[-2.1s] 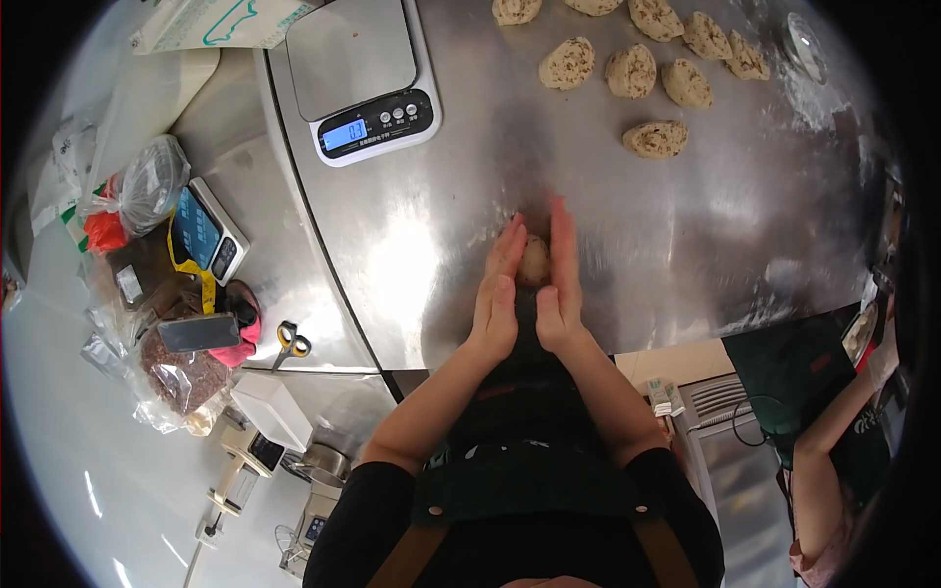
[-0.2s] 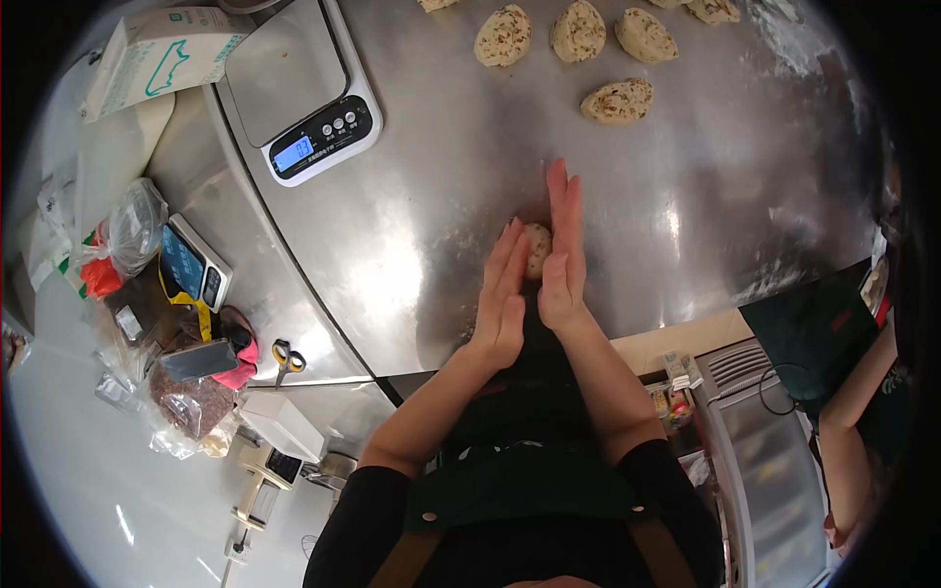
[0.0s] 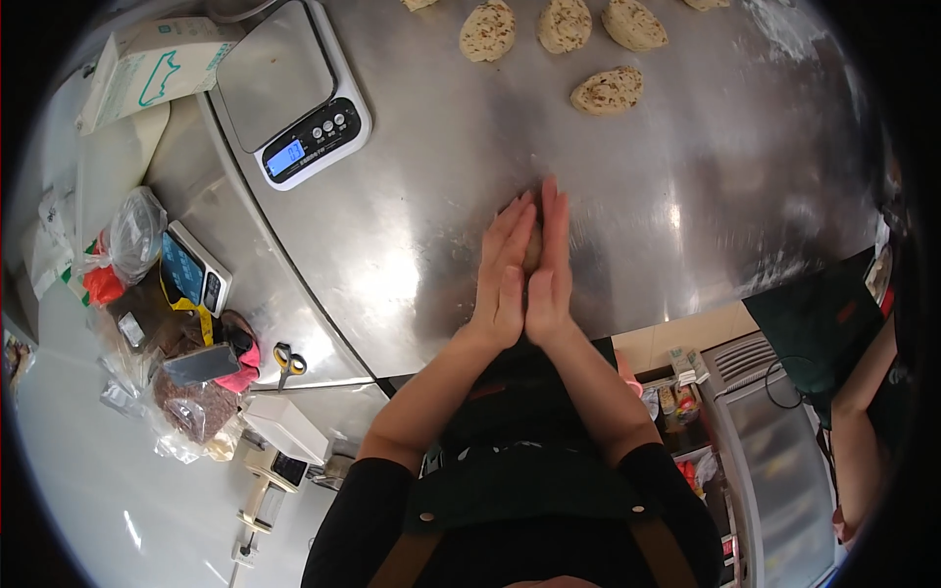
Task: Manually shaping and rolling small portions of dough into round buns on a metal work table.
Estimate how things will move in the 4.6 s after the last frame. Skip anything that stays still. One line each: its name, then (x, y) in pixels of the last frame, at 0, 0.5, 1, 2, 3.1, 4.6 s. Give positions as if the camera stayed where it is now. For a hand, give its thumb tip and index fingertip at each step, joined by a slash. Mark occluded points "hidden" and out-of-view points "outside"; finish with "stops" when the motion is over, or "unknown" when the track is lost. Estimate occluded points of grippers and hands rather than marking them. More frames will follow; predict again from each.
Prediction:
speckled dough ball: (531, 247) (527, 249) (545, 252) (549, 242) (554, 253) (561, 259)
left hand: (517, 275)/(526, 206) (515, 280)/(516, 215) (529, 275)/(530, 210) (536, 274)/(539, 203) (514, 270)/(520, 197) (535, 265)/(539, 198)
right hand: (531, 272)/(560, 194) (553, 258)/(577, 172) (546, 273)/(578, 199) (551, 251)/(582, 176) (563, 280)/(595, 203) (579, 276)/(610, 204)

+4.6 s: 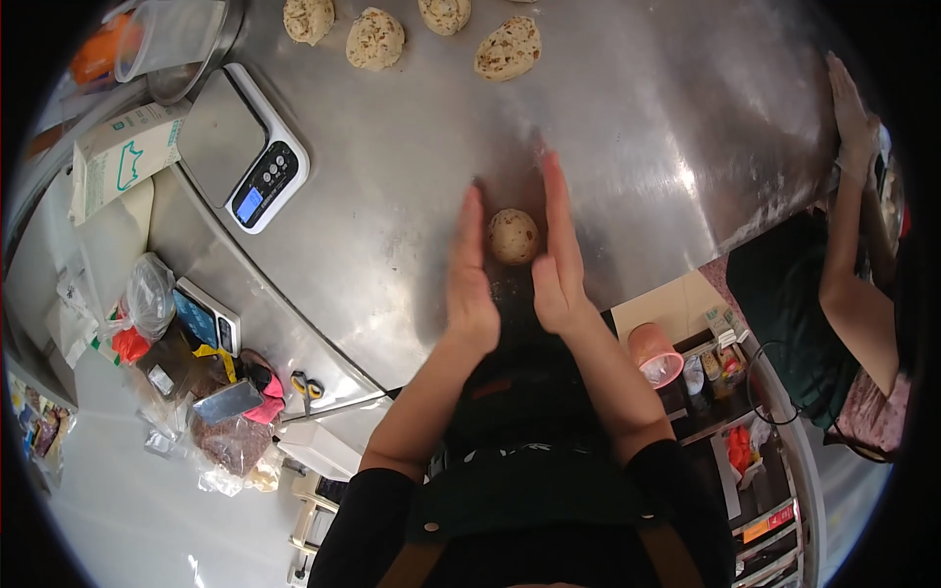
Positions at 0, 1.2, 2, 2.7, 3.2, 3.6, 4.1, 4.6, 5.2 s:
speckled dough ball: (513, 237) (519, 242) (521, 240) (517, 238) (563, 191) (611, 122) stops
speckled dough portion: (507, 49) (507, 49) (507, 49) (507, 49) (507, 49) (507, 49) (499, 95) (458, 206) (524, 231)
left hand: (487, 249)/(485, 179) (509, 255)/(506, 193) (519, 275)/(499, 206) (534, 269)/(513, 200) (563, 212)/(566, 161) (593, 123)/(562, 60) (516, 112)/(493, 72) (486, 205)/(458, 175) (527, 233)/(526, 201)
right hand: (537, 250)/(559, 164) (538, 261)/(556, 173) (537, 249)/(547, 161) (653, 255)/(660, 212) (642, 249)/(646, 221) (665, 241)/(666, 217) (655, 227)/(655, 199) (534, 241)/(531, 209) (555, 230)/(554, 198)

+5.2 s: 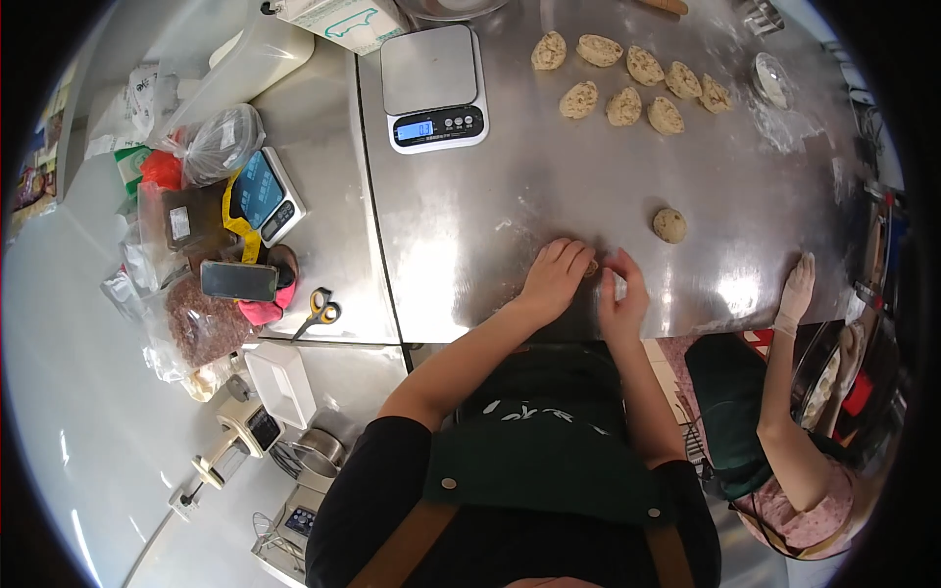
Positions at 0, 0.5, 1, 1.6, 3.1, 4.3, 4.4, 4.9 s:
speckled dough portion: (584, 265) (557, 244) (554, 232) (557, 230) (565, 247) (570, 260) (570, 260) (579, 259)
left hand: (577, 271)/(588, 249) (539, 276)/(540, 231) (540, 274)/(549, 231) (539, 275)/(545, 230) (554, 243)/(547, 219) (552, 278)/(548, 251) (554, 279)/(552, 252) (556, 279)/(560, 239)
right hand: (602, 274)/(612, 253) (564, 280)/(566, 243) (561, 273)/(557, 234) (557, 279)/(556, 235) (575, 260)/(583, 262) (579, 207)/(581, 193) (576, 206)/(579, 193) (585, 201)/(585, 187)

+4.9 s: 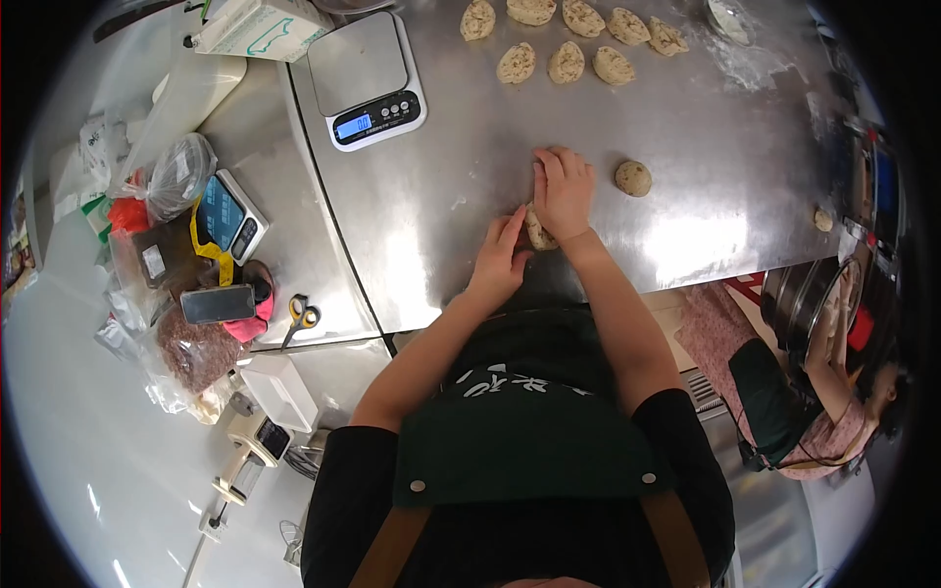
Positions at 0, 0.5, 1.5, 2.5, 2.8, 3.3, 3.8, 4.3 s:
speckled dough portion: (541, 226) (536, 213) (550, 227) (523, 238) (519, 247) (534, 242) (533, 232) (542, 233)
left hand: (524, 249)/(520, 209) (517, 226)/(523, 195) (545, 211)/(551, 191) (513, 252)/(517, 220) (516, 262)/(520, 229) (514, 271)/(514, 233) (507, 258)/(519, 219) (520, 270)/(522, 226)
right hand: (541, 167)/(538, 152) (551, 169)/(556, 153) (589, 223)/(592, 214) (548, 200)/(547, 185) (535, 196)/(538, 177) (550, 226)/(553, 204) (547, 199)/(554, 182) (564, 205)/(571, 188)

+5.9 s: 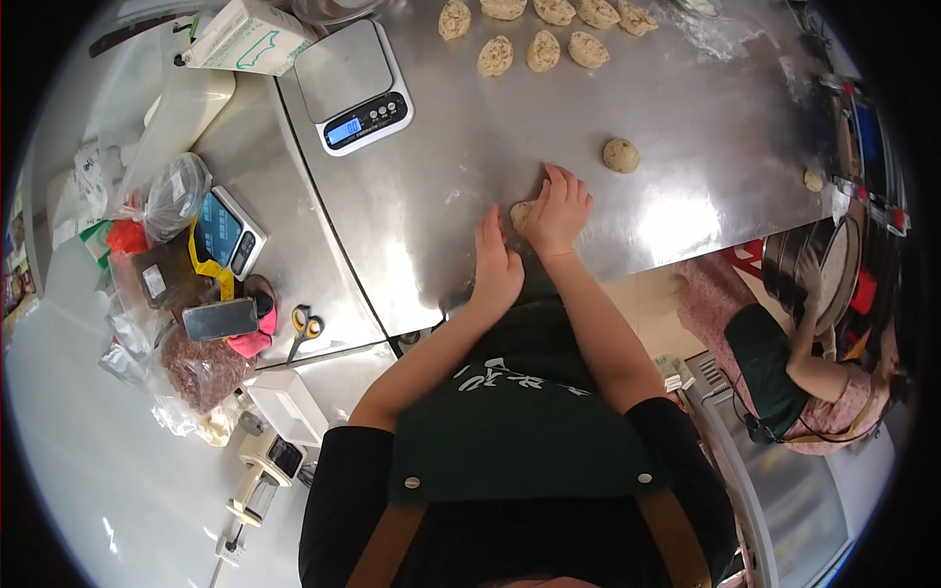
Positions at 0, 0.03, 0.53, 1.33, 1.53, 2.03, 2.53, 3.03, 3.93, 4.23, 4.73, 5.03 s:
speckled dough portion: (525, 218) (524, 215) (542, 221) (545, 232) (541, 206) (532, 206) (530, 218) (539, 231) (528, 215) (515, 202) (521, 205) (521, 214)
left hand: (505, 253)/(498, 204) (501, 248)/(492, 199) (523, 267)/(515, 215) (524, 252)/(533, 206) (523, 244)/(529, 191) (510, 233)/(507, 183) (514, 247)/(508, 194) (521, 262)/(520, 210) (513, 251)/(507, 196) (512, 244)/(498, 191) (512, 235)/(507, 185) (510, 249)/(498, 197)
right hand: (541, 181)/(547, 164) (542, 181)/(547, 165) (553, 195)/(561, 177) (571, 201)/(577, 187) (570, 174)/(576, 158) (557, 167)/(560, 153) (561, 180)/(563, 168) (564, 192)/(567, 176) (549, 178)/(550, 164) (534, 157)/(533, 143) (546, 162)/(544, 149) (546, 174)/(546, 160)

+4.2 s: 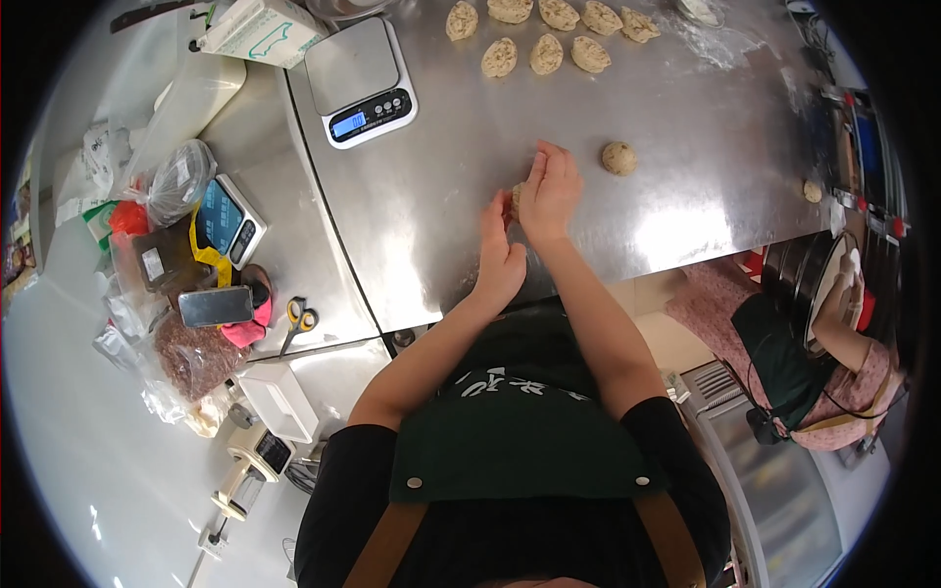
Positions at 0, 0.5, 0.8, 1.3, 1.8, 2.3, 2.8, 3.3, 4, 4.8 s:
speckled dough portion: (519, 203) (524, 206) (524, 216) (529, 231) (511, 211) (506, 211) (515, 214) (520, 228) (522, 241) (537, 207)
left hand: (514, 245)/(502, 191) (514, 237)/(511, 186) (511, 251)/(502, 197) (513, 270)/(507, 214) (509, 256)/(496, 202) (498, 247)/(481, 196) (507, 264)/(489, 209) (512, 275)/(503, 216) (509, 267)/(507, 215) (520, 253)/(514, 198)
right hand: (539, 159)/(539, 145) (552, 164)/(550, 152) (551, 177)/(552, 162) (559, 194)/(559, 182) (537, 172)/(536, 157) (530, 169)/(530, 157) (536, 185)/(538, 169) (542, 192)/(542, 177) (542, 204)/(541, 188) (558, 180)/(559, 165)

